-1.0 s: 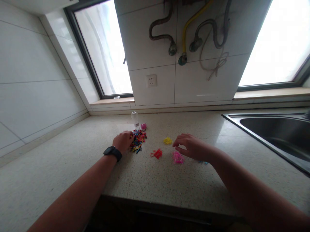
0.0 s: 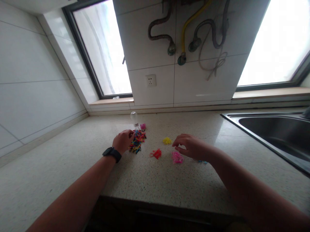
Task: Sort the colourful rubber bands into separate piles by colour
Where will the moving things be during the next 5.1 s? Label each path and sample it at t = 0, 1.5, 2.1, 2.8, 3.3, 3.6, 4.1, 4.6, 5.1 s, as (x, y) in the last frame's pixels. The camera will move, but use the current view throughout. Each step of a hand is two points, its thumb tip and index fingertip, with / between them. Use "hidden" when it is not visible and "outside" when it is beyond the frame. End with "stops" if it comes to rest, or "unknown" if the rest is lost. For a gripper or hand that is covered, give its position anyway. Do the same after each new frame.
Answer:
blue rubber band: hidden (187, 143) (202, 153) hidden hidden hidden hidden hidden hidden
left hand: (135, 134)/(134, 135) (161, 157)/(162, 158) (161, 159)/(161, 160) (150, 148)/(150, 149) (129, 131)/(131, 131) (132, 134)/(135, 132) (131, 135)/(132, 135) (133, 133)/(133, 134) (138, 133)/(138, 134)
right hand: (176, 148)/(173, 149) (189, 143)/(190, 145) (203, 153)/(205, 155) (195, 141)/(205, 148) (193, 141)/(203, 147) stops

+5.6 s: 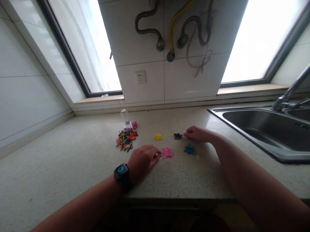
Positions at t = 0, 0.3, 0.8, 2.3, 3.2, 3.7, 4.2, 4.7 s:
left hand: (160, 156)/(161, 156) (163, 159)/(162, 159) (168, 177)/(163, 175) (168, 182)/(161, 180) (166, 181)/(161, 180) (159, 172)/(156, 172) (131, 137)/(130, 136) (133, 139)/(132, 140)
right hand: (182, 135)/(190, 139) (183, 135)/(189, 139) (165, 130)/(166, 132) (155, 130)/(156, 131) (179, 125)/(180, 128) (183, 127)/(183, 129) stops

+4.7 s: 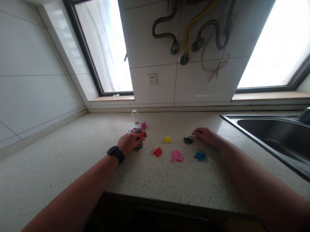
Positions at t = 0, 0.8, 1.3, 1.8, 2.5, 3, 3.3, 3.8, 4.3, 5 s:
pink rubber band: (142, 139) (169, 149) (173, 156) hidden hidden hidden hidden hidden hidden hidden
red rubber band: hidden hidden hidden hidden hidden (142, 146) (143, 145) (161, 145) (160, 146) hidden
left hand: (142, 139)/(141, 140) (167, 150)/(165, 151) (171, 159)/(173, 158) (173, 176)/(177, 175) (174, 186)/(167, 185) (175, 190)/(167, 187) (174, 189)/(167, 186) (173, 186)/(165, 185) (173, 185)/(165, 184) (168, 173)/(161, 173)
right hand: (193, 133)/(193, 136) (192, 135)/(192, 136) (191, 135)/(191, 136) (192, 135)/(192, 136) (173, 130)/(170, 131) (146, 148)/(141, 149) (147, 147)/(141, 146) (164, 139)/(160, 146) (163, 141)/(161, 150) (192, 125)/(189, 130)

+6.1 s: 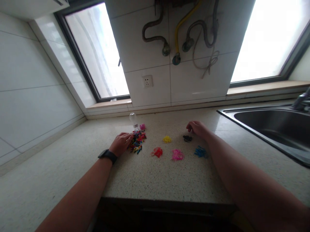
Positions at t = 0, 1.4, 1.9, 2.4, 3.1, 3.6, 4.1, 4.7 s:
blue rubber band: hidden hidden (144, 136) (156, 143) (156, 143) (187, 128) hidden hidden
left hand: (133, 137)/(135, 135) (133, 138)/(137, 136) (143, 139)/(143, 136) (154, 145)/(154, 144) (156, 149)/(155, 144) (156, 150)/(156, 147) (157, 152)/(158, 151) (169, 167)/(177, 153)
right hand: (189, 124)/(187, 129) (187, 124)/(186, 130) (186, 123)/(185, 129) (168, 132)/(168, 135) (159, 143)/(158, 142) (189, 128)/(188, 129) (201, 141)/(198, 142) (201, 133)/(198, 135)

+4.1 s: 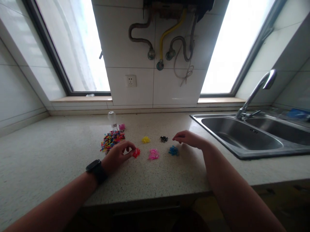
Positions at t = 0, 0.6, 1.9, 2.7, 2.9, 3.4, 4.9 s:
left hand: (134, 151)/(135, 151) (144, 166)/(153, 151) (110, 137)/(101, 134) (113, 136)/(112, 134) (113, 136)/(112, 135) (113, 136)/(113, 135) (148, 147)/(149, 146)
right hand: (175, 140)/(173, 141) (176, 134)/(173, 135) (172, 134)/(175, 127) (171, 128)/(175, 124) (172, 128)/(175, 124) (173, 128)/(174, 125) (174, 129)/(174, 128)

